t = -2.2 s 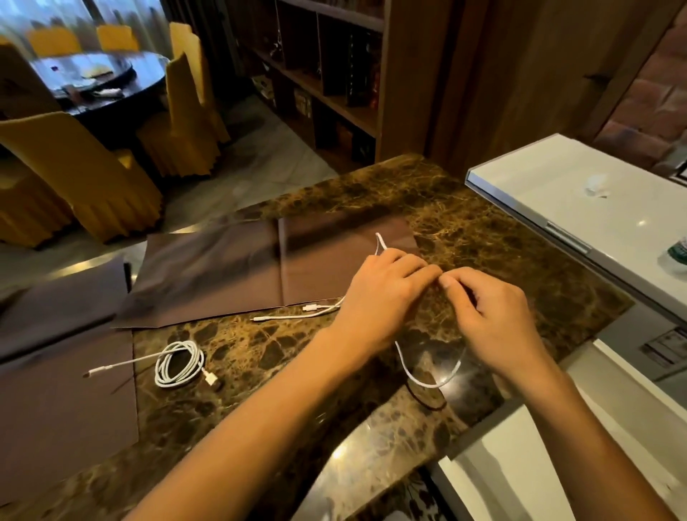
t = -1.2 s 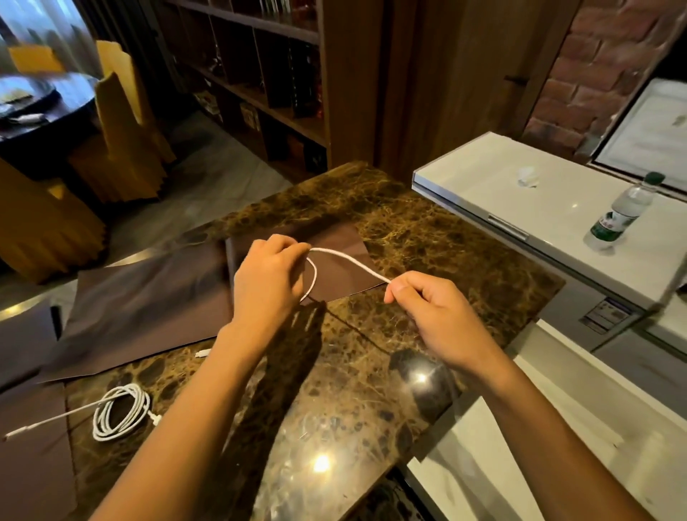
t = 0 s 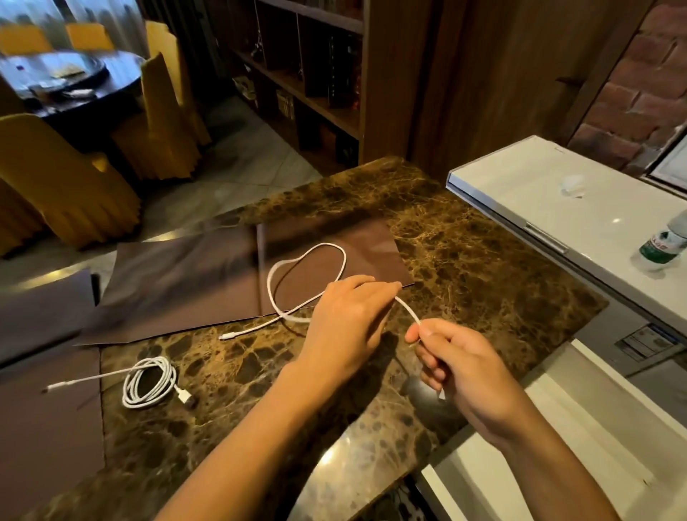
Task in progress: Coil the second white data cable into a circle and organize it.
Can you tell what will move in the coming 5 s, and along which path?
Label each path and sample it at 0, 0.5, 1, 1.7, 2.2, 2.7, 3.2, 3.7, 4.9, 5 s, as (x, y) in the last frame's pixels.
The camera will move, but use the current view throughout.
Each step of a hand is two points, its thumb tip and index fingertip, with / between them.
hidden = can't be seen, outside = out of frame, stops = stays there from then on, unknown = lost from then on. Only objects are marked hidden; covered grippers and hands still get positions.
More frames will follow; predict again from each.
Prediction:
white data cable: (317, 288) (338, 316) (335, 301) (398, 336) (354, 384) (437, 318) (397, 330) (422, 271) (394, 305) (391, 307)
left hand: (386, 308)/(396, 284) (435, 354)/(427, 382) (431, 304)/(395, 333) (443, 346)/(440, 374) (414, 271)/(387, 320) (432, 332)/(432, 367) (407, 250)/(381, 298) (398, 290)/(408, 318) (370, 277)/(381, 300) (366, 281)/(379, 302)
right hand: (421, 328)/(403, 345) (441, 260)/(425, 268) (405, 341)/(392, 371) (465, 249)/(441, 262) (404, 329)/(388, 369) (464, 239)/(449, 259) (399, 296)/(368, 321) (429, 245)/(404, 271) (403, 277)/(418, 338) (397, 280)/(415, 341)

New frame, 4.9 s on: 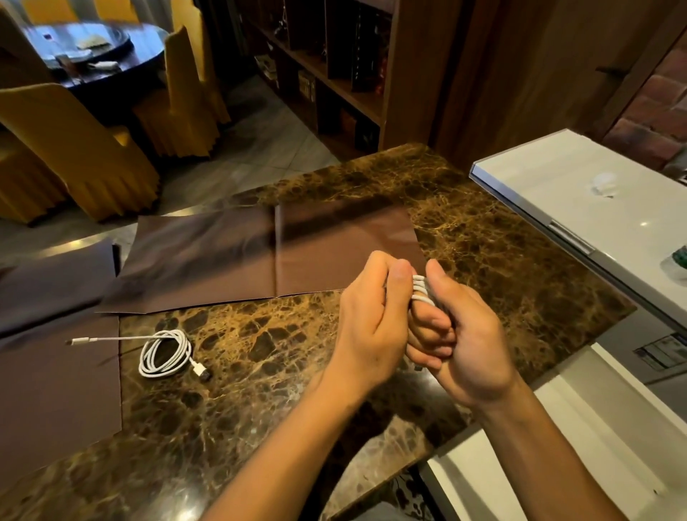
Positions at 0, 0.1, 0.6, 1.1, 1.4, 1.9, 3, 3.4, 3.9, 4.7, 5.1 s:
white data cable: (420, 292) (416, 295) (419, 296) (394, 303) (391, 311) (402, 319) (386, 312) (396, 318) (386, 340) (363, 329) (380, 338)
left hand: (396, 262)/(404, 287) (391, 266)/(402, 289) (403, 284)/(417, 304) (386, 284)/(380, 300) (387, 287)/(396, 312) (379, 302)/(401, 297) (379, 326)/(394, 313) (366, 342)/(373, 331) (375, 308)/(391, 345) (341, 298)/(358, 325) (360, 309)/(386, 342)
right hand: (432, 264)/(443, 328) (426, 267)/(440, 331) (423, 269)/(454, 330) (400, 268)/(402, 324) (396, 267)/(386, 308) (421, 272)/(425, 309) (401, 276)/(394, 315) (416, 275)/(415, 311) (387, 288)/(389, 329) (380, 343)/(374, 332) (384, 340)/(389, 328)

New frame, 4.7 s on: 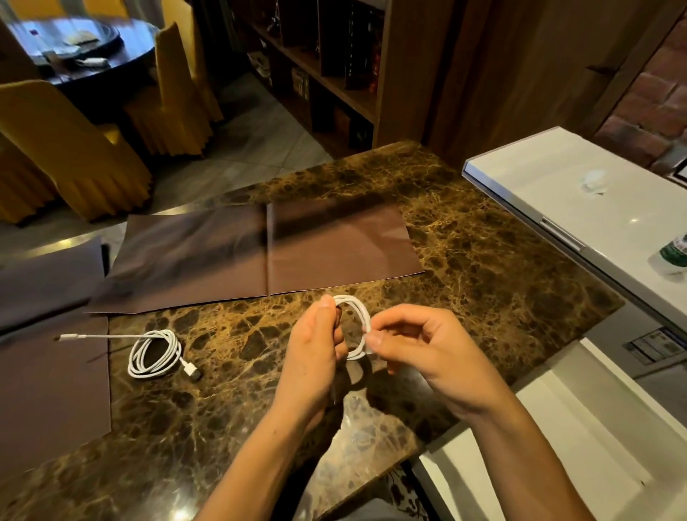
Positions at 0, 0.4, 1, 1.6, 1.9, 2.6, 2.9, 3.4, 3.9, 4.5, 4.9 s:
white data cable: (352, 327) (370, 335) (451, 359) (476, 374) (400, 392) (153, 462) (174, 415) (214, 342) (218, 332) (216, 322) (208, 317)
left hand: (331, 296)/(348, 322) (349, 307)/(375, 339) (415, 317)/(423, 350) (434, 331)/(445, 363) (366, 349)/(386, 381) (165, 399)/(170, 442) (175, 396)/(191, 393) (209, 349)/(216, 347) (205, 348)/(209, 332) (210, 323)/(209, 332) (184, 328)/(187, 324)
right hand: (369, 340)/(363, 329) (373, 337)/(378, 325) (461, 356)/(430, 350) (530, 372)/(492, 364) (433, 362)/(416, 373) (170, 421)/(170, 426) (195, 378)/(182, 377) (228, 305)/(208, 311) (221, 302)/(209, 309) (235, 311)/(234, 309) (234, 295)/(231, 293)

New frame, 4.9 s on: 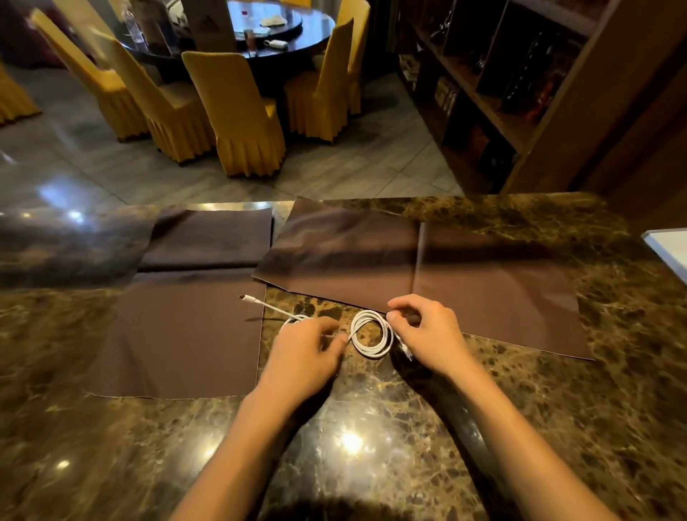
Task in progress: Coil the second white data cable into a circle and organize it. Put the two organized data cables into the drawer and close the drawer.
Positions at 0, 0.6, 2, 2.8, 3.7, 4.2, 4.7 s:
white data cable: (371, 334) (371, 334) (371, 334) (371, 334) (377, 337) (364, 345) (392, 379)
white data cable: (294, 321) (300, 339) (288, 350) (313, 374) (344, 388) (313, 411) (276, 415)
left hand: (345, 332)/(342, 326) (268, 333)/(273, 331) (287, 297)/(282, 341) (315, 319)/(303, 363) (326, 374)/(336, 381) (290, 404)/(303, 406) (260, 400)/(274, 403)
right hand: (391, 314)/(386, 309) (305, 333)/(312, 322) (292, 307)/(281, 302) (325, 355)/(317, 350) (376, 319)/(374, 326) (368, 333)/(375, 323) (396, 365)/(403, 361)

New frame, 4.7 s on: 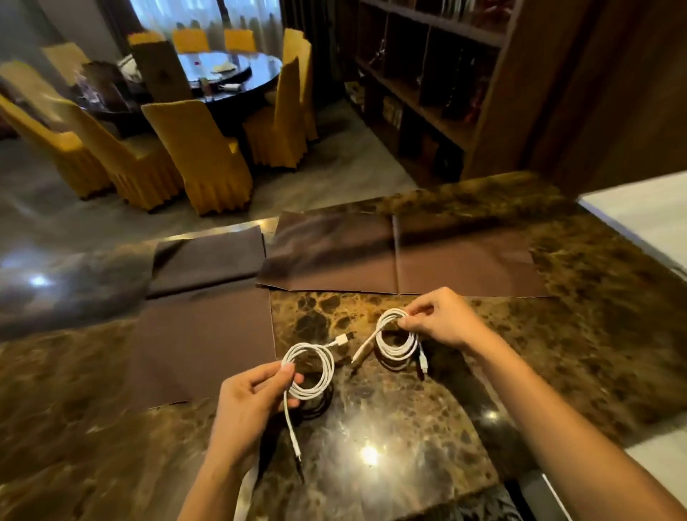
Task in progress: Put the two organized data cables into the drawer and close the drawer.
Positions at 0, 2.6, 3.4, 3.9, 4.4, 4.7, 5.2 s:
white data cable: (396, 335) (652, 463) (652, 463) (652, 463) (652, 463) hidden hidden
white data cable: (308, 372) hidden outside outside hidden hidden hidden
white drawer: (660, 467) (660, 467) outside outside outside outside outside
left hand: (292, 365)/(303, 366) (585, 439)/(576, 451) outside outside outside outside (540, 515)/(549, 509)
right hand: (397, 325)/(403, 322) (675, 473)/(674, 465) outside outside outside outside (652, 482)/(659, 471)

